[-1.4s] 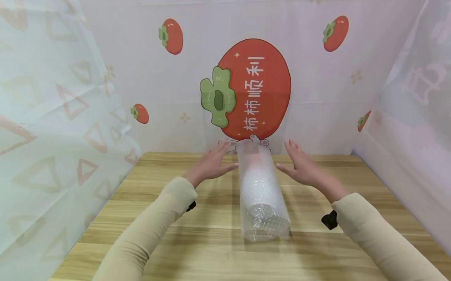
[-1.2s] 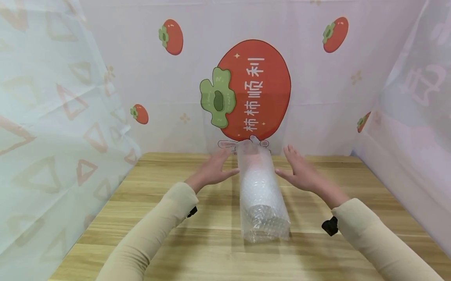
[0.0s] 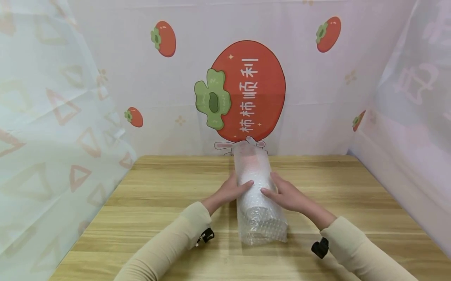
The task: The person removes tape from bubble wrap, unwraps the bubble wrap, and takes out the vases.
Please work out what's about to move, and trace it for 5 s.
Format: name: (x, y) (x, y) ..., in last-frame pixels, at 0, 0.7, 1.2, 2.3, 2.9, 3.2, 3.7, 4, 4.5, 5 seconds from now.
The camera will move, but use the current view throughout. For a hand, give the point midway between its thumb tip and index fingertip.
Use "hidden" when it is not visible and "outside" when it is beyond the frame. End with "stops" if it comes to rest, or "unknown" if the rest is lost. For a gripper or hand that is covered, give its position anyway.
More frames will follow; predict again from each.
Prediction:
right hand: (263, 180) (262, 182) (262, 183) (263, 190) (263, 183) (264, 183) (264, 187) (264, 184) stops

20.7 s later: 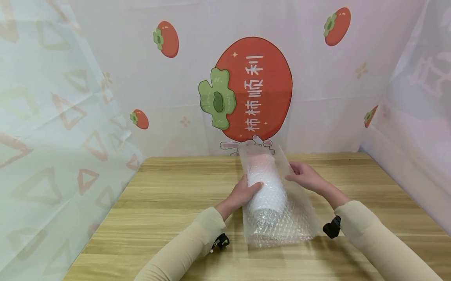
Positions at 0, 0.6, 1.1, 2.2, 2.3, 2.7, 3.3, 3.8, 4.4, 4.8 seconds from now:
right hand: (283, 170) (295, 174) (301, 180) (305, 183) (305, 183) (298, 188) (291, 200) stops

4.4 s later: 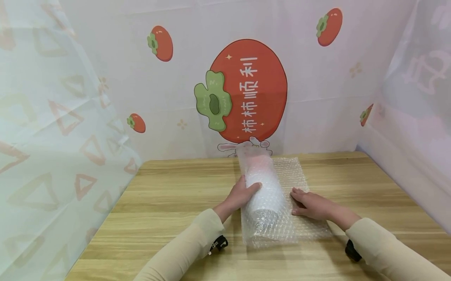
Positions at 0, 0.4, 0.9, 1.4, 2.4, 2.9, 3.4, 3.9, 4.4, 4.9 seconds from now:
left hand: (248, 178) (251, 177) (255, 177) (267, 183) (263, 183) (257, 186) (254, 185) (255, 185) (258, 183) (260, 183)

